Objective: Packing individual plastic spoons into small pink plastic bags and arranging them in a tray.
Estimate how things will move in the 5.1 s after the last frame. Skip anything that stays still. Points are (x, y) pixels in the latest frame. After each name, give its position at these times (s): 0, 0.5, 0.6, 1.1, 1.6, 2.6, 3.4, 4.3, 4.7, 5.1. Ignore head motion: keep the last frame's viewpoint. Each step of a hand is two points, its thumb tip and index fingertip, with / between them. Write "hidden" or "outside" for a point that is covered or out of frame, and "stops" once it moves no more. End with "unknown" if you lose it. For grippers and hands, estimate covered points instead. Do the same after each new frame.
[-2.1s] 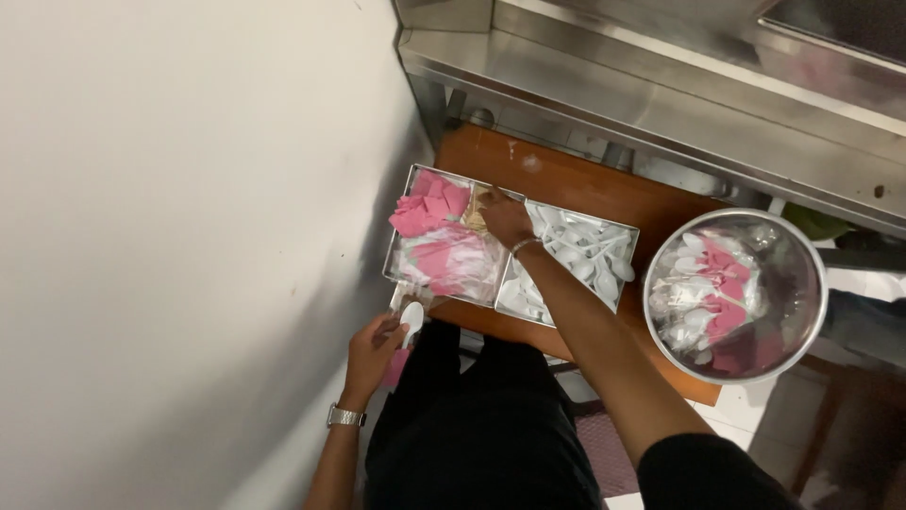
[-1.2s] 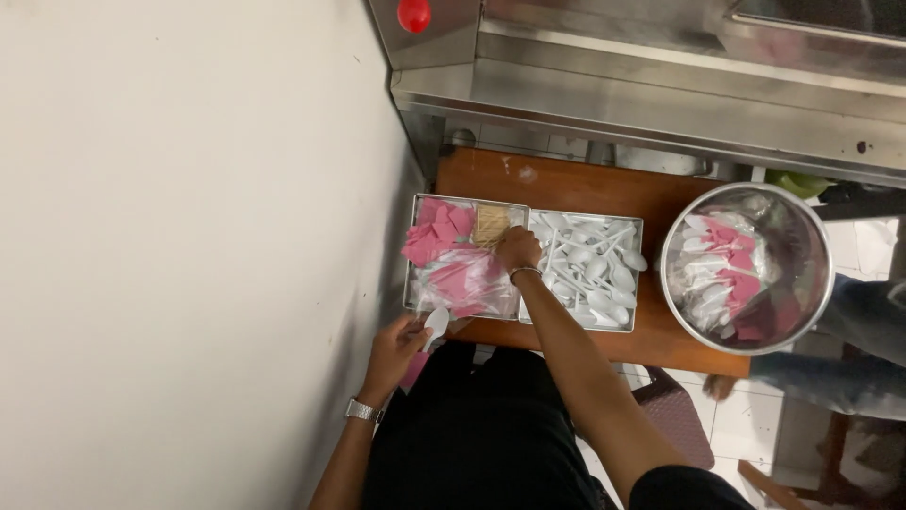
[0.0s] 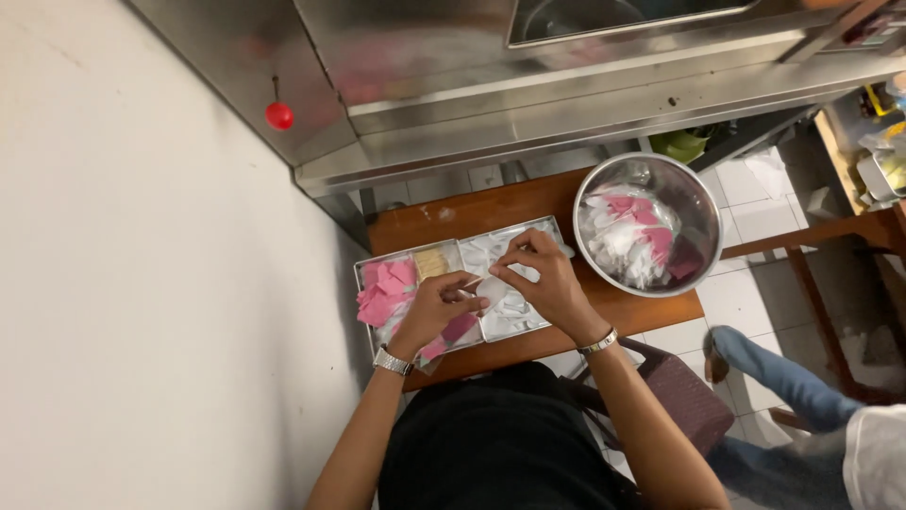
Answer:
clear bag with pink insert and spoon: (470, 312) (512, 278) (528, 274) (549, 268) (570, 269) (642, 233) hidden hidden hidden hidden
clear bag with pink insert: hidden hidden hidden hidden hidden hidden (409, 323) (448, 336) (482, 341) (507, 355)
white plastic spoon: hidden hidden hidden hidden hidden hidden hidden hidden (543, 290) (583, 276)
left hand: (486, 305)/(485, 285) (523, 269)/(524, 249) (532, 269)/(529, 242) (538, 247)/(534, 236) (569, 239)/(559, 226) (433, 354)/(419, 327) (408, 329)/(402, 312) (463, 324)/(457, 318) (500, 334)/(494, 313) (527, 346)/(516, 325)
right hand: (493, 268)/(497, 268) (530, 258)/(523, 253) (538, 259)/(531, 254) (563, 245)/(562, 235) (555, 262)/(559, 254) (628, 268)/(624, 242) (511, 324)/(506, 320) (536, 311)/(526, 299) (552, 288)/(557, 266) (591, 270)/(598, 259)

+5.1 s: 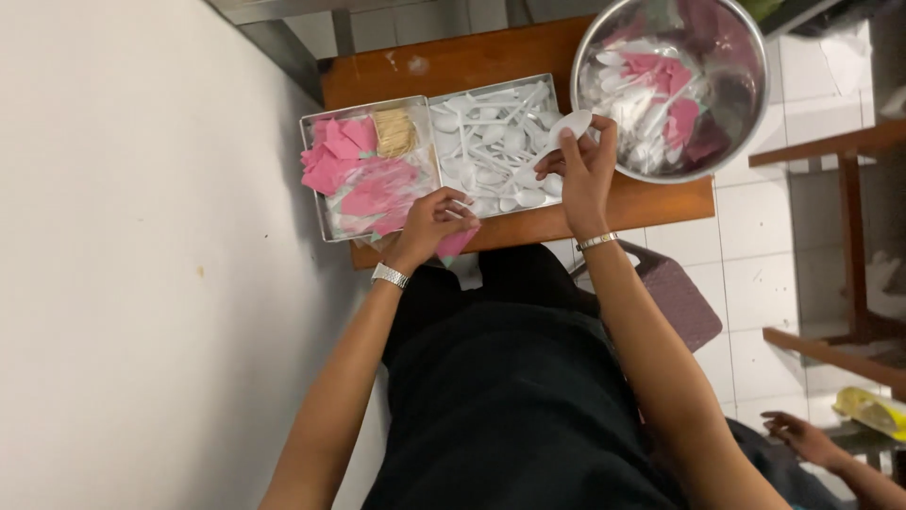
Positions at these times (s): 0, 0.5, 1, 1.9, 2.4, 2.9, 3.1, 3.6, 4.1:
clear bag with pink insert: (456, 235) (471, 237) (472, 237) (462, 238) (422, 268) (412, 290) (406, 285) (401, 274) (376, 213)
white plastic spoon: (558, 142) (571, 126) (510, 166) (476, 202) (422, 248) (407, 276) (400, 271) (396, 259) (380, 189)
left hand: (479, 225)/(471, 202) (492, 227)/(486, 204) (492, 218)/(485, 199) (482, 218)/(470, 200) (429, 242)/(416, 238) (409, 267)/(399, 269) (403, 266)/(395, 266) (398, 249)/(386, 252) (390, 193)/(377, 177)
right hand: (569, 133)/(580, 119) (584, 120)/(597, 104) (527, 134)/(530, 131) (488, 171)/(495, 166) (444, 158)/(443, 162) (416, 152)/(419, 154) (405, 144)/(402, 145) (396, 148)/(397, 147) (479, 142)/(478, 151)

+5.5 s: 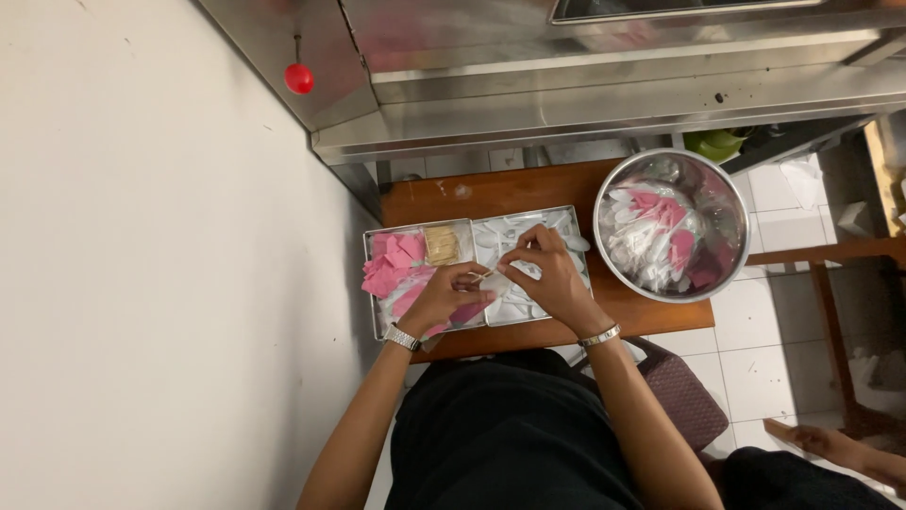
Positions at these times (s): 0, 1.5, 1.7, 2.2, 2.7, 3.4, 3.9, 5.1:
clear bag with pink insert: (473, 303) (514, 304) (525, 296) (536, 272) (667, 248) hidden hidden hidden
white plastic spoon: (488, 289) (515, 288) (514, 277) (525, 269) (647, 258) hidden hidden hidden
left hand: (495, 298)/(493, 274) (512, 266)/(507, 256) (512, 259)/(506, 247) (498, 265)/(488, 260) (493, 308)/(487, 299) (425, 426)/(423, 427) (430, 326)/(428, 317) (422, 289)/(422, 286)
right hand: (503, 266)/(504, 265) (529, 266)/(529, 262) (520, 289)/(519, 262) (563, 284)/(564, 285) (671, 234)/(674, 234) (673, 210)/(706, 209) (692, 229)/(691, 220) (557, 317)/(552, 315)

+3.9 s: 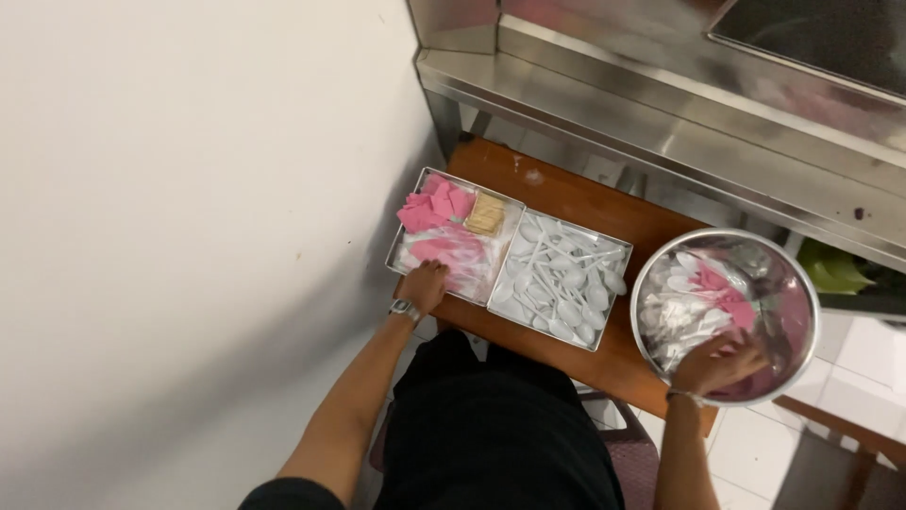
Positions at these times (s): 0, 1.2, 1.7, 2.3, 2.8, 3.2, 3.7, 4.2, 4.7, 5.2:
clear bag with pink insert: hidden (448, 257) (409, 230) (413, 225) (439, 245) (449, 251) (459, 265) (472, 277) (490, 297) (478, 305)
white plastic spoon: hidden hidden hidden hidden (572, 309) (579, 292) (590, 262) (544, 255) stops
left hand: (440, 285)/(444, 276) (451, 248)/(453, 246) (409, 220)/(408, 224) (416, 215)/(417, 218) (448, 221)/(447, 210) (473, 243)/(472, 220) (495, 274)/(501, 250) (504, 272)/(510, 254) (504, 276)/(516, 256) (511, 261)/(520, 259)
right hand: (739, 336)/(744, 328) (557, 342)/(553, 338) (548, 326)/(553, 315) (559, 330)/(559, 318) (564, 325)/(564, 300) (581, 288)/(572, 301) (590, 253)/(590, 254) (559, 241)/(553, 241) (562, 235)/(567, 220) (552, 240)/(561, 225)

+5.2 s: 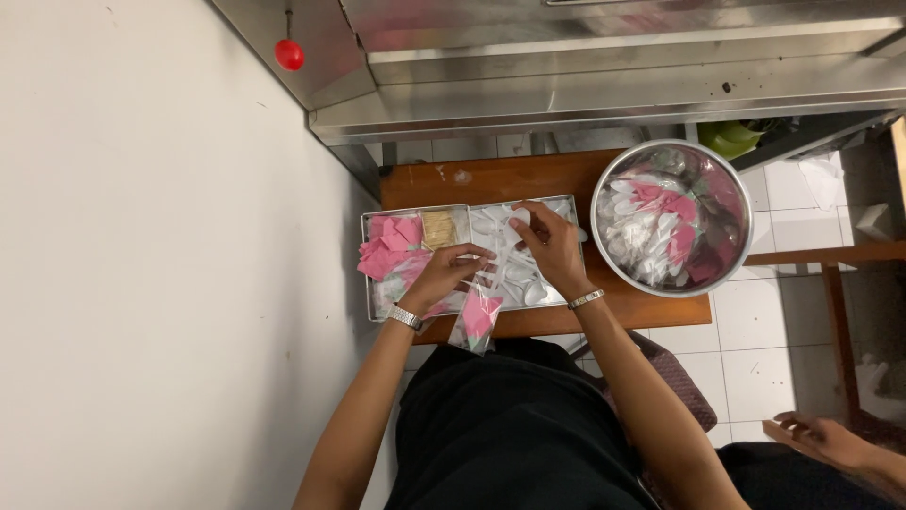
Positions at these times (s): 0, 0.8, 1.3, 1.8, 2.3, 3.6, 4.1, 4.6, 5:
clear bag with pink insert: (478, 312) (490, 299) (484, 294) (459, 293) (413, 323) (384, 329) (394, 316) (431, 292) (444, 288)
white plastic spoon: (508, 241) (521, 244) (517, 247) (478, 264) (420, 300) (396, 309) (405, 295) (453, 271) (469, 268)
wooden toothpick: hidden hidden hidden hidden hidden hidden (451, 245) (463, 245) (480, 246)
left hand: (487, 259)/(493, 253) (506, 271)/(507, 251) (503, 263)/(505, 251) (475, 269)/(472, 258) (414, 291)/(413, 286) (384, 303)/(387, 298) (396, 293)/(396, 287) (446, 273)/(447, 263) (461, 268)/(464, 255)
right hand: (512, 223)/(513, 207) (528, 222)/(527, 210) (524, 229)/(527, 219) (493, 243)/(493, 238) (478, 246)/(475, 244) (428, 252)/(426, 242) (450, 240)/(453, 236) (491, 235)/(496, 227) (484, 243)/(489, 238)

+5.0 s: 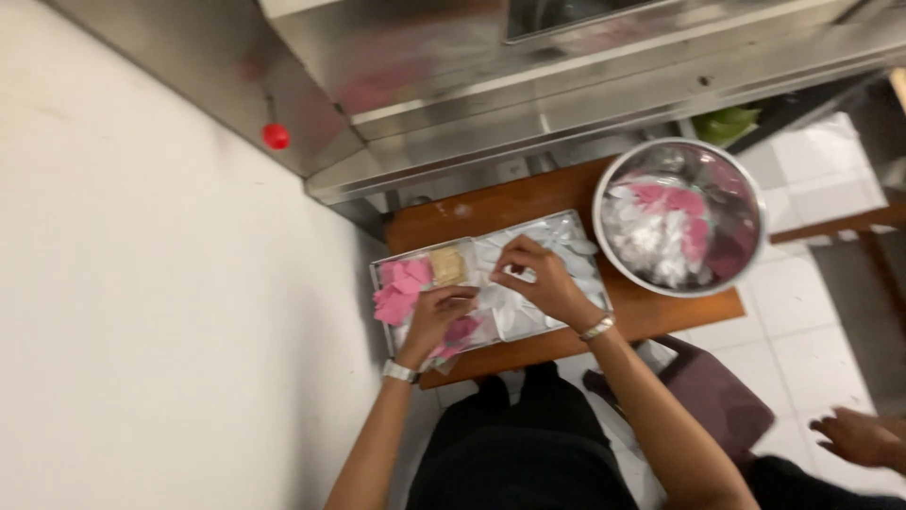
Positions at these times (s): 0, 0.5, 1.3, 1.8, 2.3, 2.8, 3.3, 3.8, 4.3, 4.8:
clear bag with pink insert: (462, 327) (469, 329) (502, 305) (568, 325) (716, 230) (670, 196) stops
white plastic spoon: (484, 302) (489, 304) (517, 289) (569, 305) (618, 247) (659, 200) stops
clear bag with pink insert: hidden hidden hidden hidden hidden hidden hidden (442, 316) (420, 348) (424, 327)
left hand: (475, 305)/(476, 291) (481, 305)/(482, 289) (510, 293)/(515, 274) (575, 326)/(573, 310) (547, 358)/(530, 349) (545, 350)/(528, 345) (456, 341)/(452, 322) (441, 313)/(439, 311) (423, 334)/(416, 330) (431, 315)/(424, 309)
right hand: (492, 279)/(496, 272) (483, 288)/(487, 283) (529, 290)/(548, 251) (596, 298)/(601, 289) (725, 201)/(729, 199) (643, 224)/(657, 217) (662, 254)/(661, 244) (560, 310)/(559, 296) (559, 301)/(561, 288) (572, 286)/(571, 279)

